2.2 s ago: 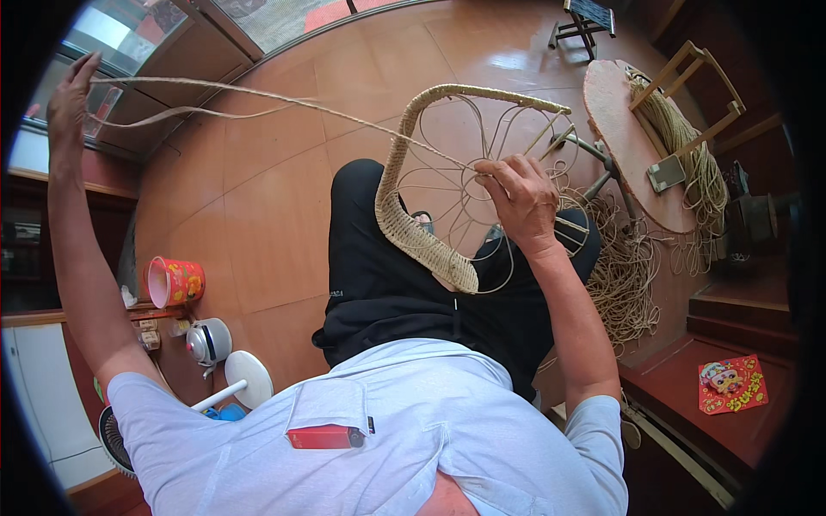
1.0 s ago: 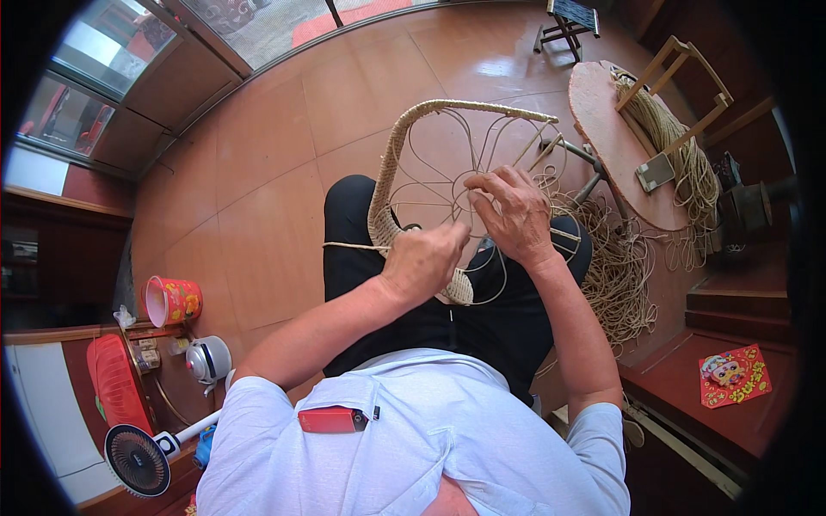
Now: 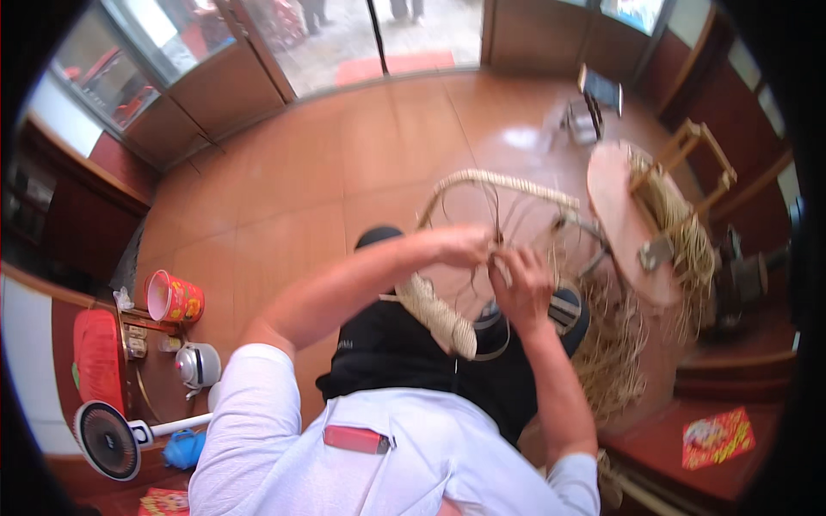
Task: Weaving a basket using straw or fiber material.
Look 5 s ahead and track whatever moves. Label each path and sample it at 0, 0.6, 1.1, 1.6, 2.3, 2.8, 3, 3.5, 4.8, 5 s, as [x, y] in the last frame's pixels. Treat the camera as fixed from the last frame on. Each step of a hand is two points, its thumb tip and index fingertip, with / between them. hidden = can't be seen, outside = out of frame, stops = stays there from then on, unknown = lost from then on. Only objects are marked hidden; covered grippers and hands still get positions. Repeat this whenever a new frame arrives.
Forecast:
partly woven wire-frame basket: [488, 245] [480, 263] [475, 259] [475, 256] [453, 252] [448, 265] [439, 264] [447, 267] stops
long straw weaving strand: [496, 243] [479, 248] [463, 217] [468, 206] [473, 209] [466, 228] [456, 233] [460, 240] [470, 230] [472, 233]
left hand: [490, 254]/[498, 246] [482, 248]/[486, 237] [451, 196]/[439, 188] [454, 168]/[447, 169] [482, 161]/[473, 154] [478, 185]/[470, 180] [470, 194]/[461, 186] [472, 202]/[464, 193] [483, 191]/[475, 182] [485, 193]/[477, 182]
right hand: [496, 263]/[496, 251] [492, 262]/[496, 259] [493, 259]/[497, 257] [493, 258]/[498, 256] [464, 263]/[468, 260] [463, 284]/[461, 278] [457, 291]/[453, 284] [483, 273]/[486, 261] [517, 212]/[512, 201] [509, 212]/[507, 205]

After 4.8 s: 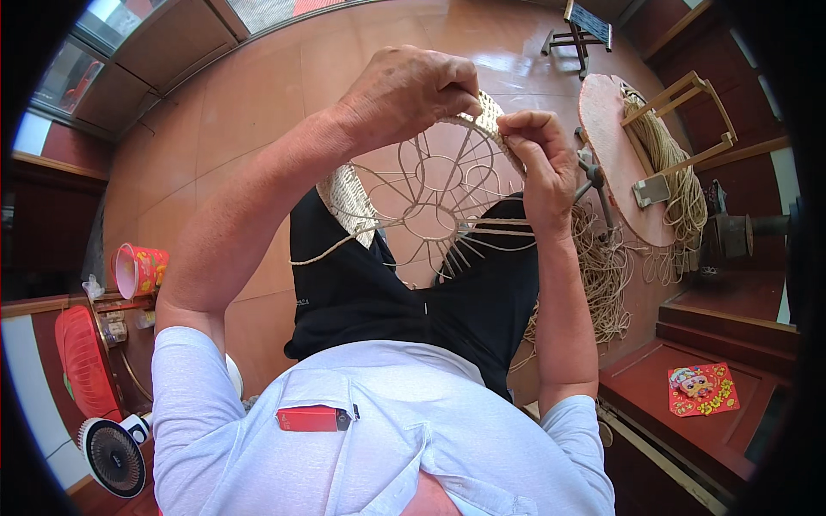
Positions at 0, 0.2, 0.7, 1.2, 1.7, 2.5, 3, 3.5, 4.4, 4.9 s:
partly woven wire-frame basket: [432, 191] [434, 193] [441, 191] [441, 190] [446, 174] [465, 154] [462, 172] [468, 166] [478, 162] [471, 173]
long straw weaving strand: [461, 152] [463, 155] [474, 137] [474, 133] [461, 134] [430, 145] [469, 174] [469, 153] [476, 168] [479, 184]
left hand: [476, 108]/[466, 97] [479, 109]/[468, 97] [481, 118]/[470, 102] [484, 117]/[473, 101] [441, 109]/[430, 104] [392, 97]/[389, 109] [478, 154]/[475, 141] [475, 132]/[471, 121] [456, 173]/[479, 154] [458, 181]/[481, 164]
right hand: [515, 134]/[509, 121] [506, 133]/[504, 124] [484, 140]/[496, 135] [476, 141]/[492, 137] [470, 158]/[490, 161] [467, 177]/[488, 183] [473, 187]/[494, 190] [473, 172]/[486, 159] [476, 179]/[491, 176] [475, 190]/[491, 187]

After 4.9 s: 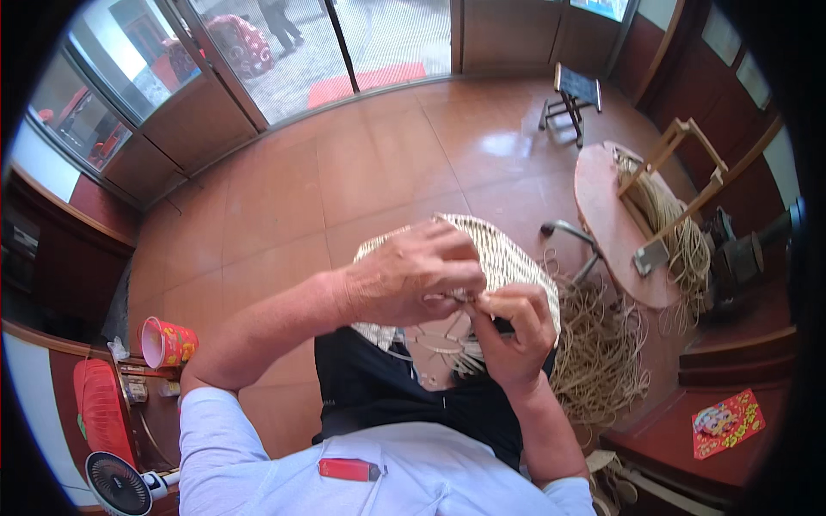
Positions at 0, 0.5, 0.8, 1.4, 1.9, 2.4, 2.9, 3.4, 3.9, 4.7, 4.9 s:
partly woven wire-frame basket: [465, 290] [464, 283] [461, 282] [441, 283] [425, 272] [427, 273] [426, 273] [429, 275] [432, 270] [429, 273] [434, 278]
long straw weaving strand: [472, 299] [471, 290] [470, 291] [470, 291] [469, 288] [474, 283] [473, 285] [466, 292] [466, 290] [469, 270] [471, 262]
left hand: [454, 298]/[472, 284] [450, 294]/[466, 276] [447, 293]/[464, 277] [447, 301]/[457, 283] [460, 307]/[463, 278] [474, 267]/[481, 250] [466, 268]/[476, 253] [461, 270]/[474, 252] [457, 266]/[472, 252] [457, 256]/[461, 236] [463, 257]/[468, 240]
right hand: [470, 303]/[483, 302] [474, 296]/[488, 292] [475, 295]/[484, 285] [480, 293]/[485, 280] [480, 277]/[483, 263] [485, 269]/[489, 259] [483, 269]/[487, 262] [480, 272]/[485, 263] [478, 269]/[484, 259] [482, 251]/[486, 244] [489, 242]/[489, 234]

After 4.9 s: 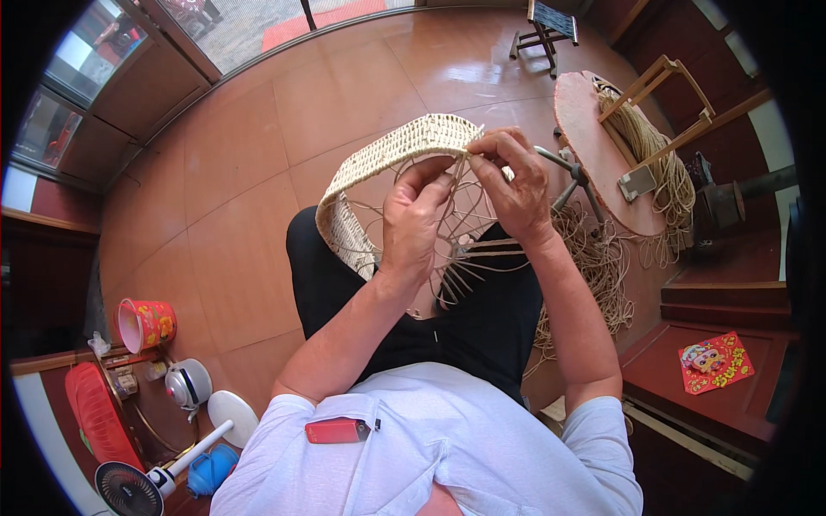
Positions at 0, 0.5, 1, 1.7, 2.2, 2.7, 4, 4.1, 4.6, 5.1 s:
partly woven wire-frame basket: [416, 200] [428, 208] [427, 207] [429, 204] [429, 207] [432, 209] stops
long straw weaving strand: [456, 181] [451, 170] [443, 178] [440, 171] [437, 196] [440, 277] [387, 206] [416, 256] [476, 288] [487, 253]
left hand: [447, 176]/[450, 158] [431, 198]/[433, 190] [426, 229]/[427, 215] [421, 214]/[425, 209] [436, 245]/[422, 251] [440, 329]/[422, 336] [378, 238]/[403, 270] [401, 239]/[426, 240] [441, 253]/[439, 221] [434, 251]/[433, 267]
right hand: [475, 158]/[474, 150] [477, 142]/[473, 134] [474, 134]/[469, 127] [470, 125]/[468, 119] [475, 134]/[475, 122] [463, 233]/[459, 217] [447, 219]/[445, 210] [453, 222]/[444, 209] [454, 220]/[447, 209] [451, 223]/[450, 213]

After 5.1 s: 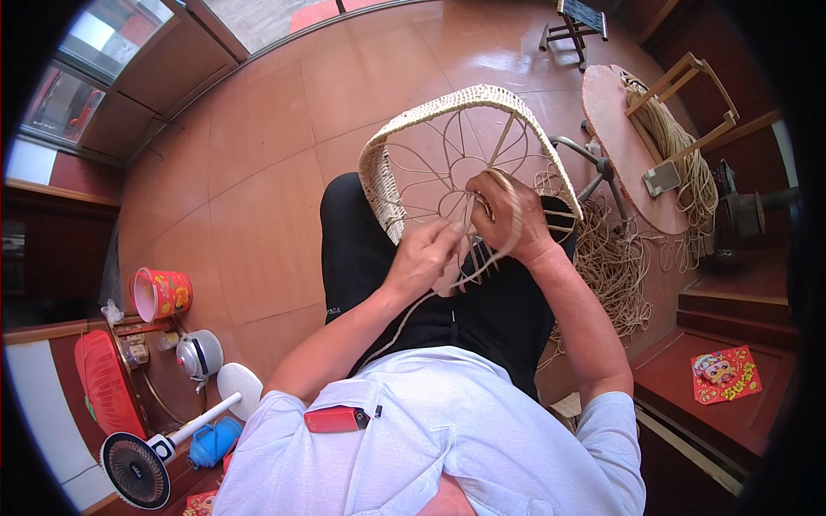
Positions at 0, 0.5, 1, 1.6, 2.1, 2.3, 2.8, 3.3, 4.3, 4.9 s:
long straw weaving strand: [511, 232] [290, 186] [431, 242] [424, 205] [448, 185] [491, 270] [499, 226] [425, 189] [442, 180] [473, 138]
left hand: [458, 227]/[457, 243] [126, 220]/[185, 290] [448, 213]/[455, 195] [364, 210]/[380, 243] [421, 222]/[423, 259] [448, 213]/[463, 214] [458, 202]/[457, 224] [363, 185]/[374, 202] [431, 187]/[439, 179] [471, 113]/[468, 105]
right hand: [477, 200]/[477, 189] [468, 191]/[477, 188] [473, 195]/[473, 185] [469, 198]/[473, 187] [469, 189]/[471, 183] [470, 190]/[471, 184] [478, 196]/[469, 185] [460, 197]/[468, 193] [449, 193]/[458, 189] [457, 190]/[472, 187]

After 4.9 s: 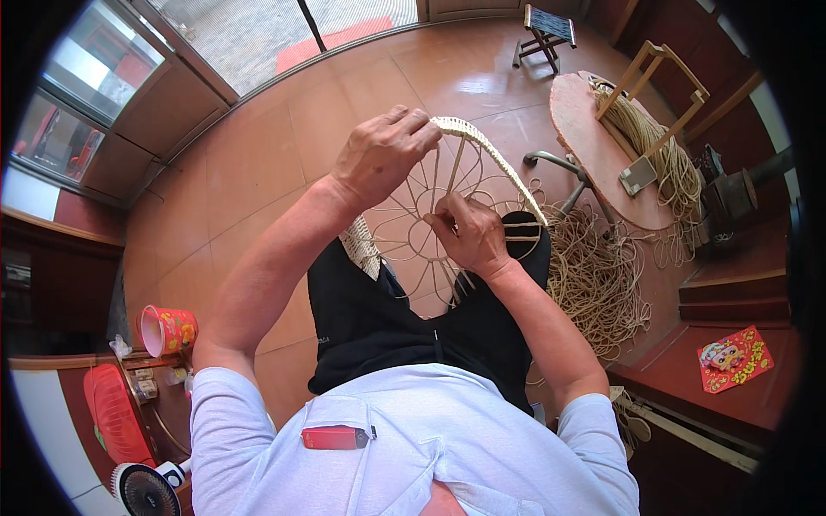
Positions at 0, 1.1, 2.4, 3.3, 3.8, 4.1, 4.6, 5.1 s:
long straw weaving strand: [436, 168] [446, 166] [440, 184] [446, 208] [417, 167] [426, 168] [450, 219] [359, 148]
left hand: [432, 145]/[428, 137] [448, 133]/[438, 125] [437, 171]/[429, 161] [437, 185]/[427, 177] [428, 224]/[435, 199] [430, 228]/[443, 205] [432, 223]/[443, 207] [431, 219]/[440, 199]
right hand: [430, 218]/[444, 213] [473, 156]/[479, 142] [449, 182]/[464, 181] [453, 226]/[461, 209] [452, 227]/[457, 213] [452, 226]/[459, 217] [458, 226]/[463, 218] [461, 218]/[463, 204]

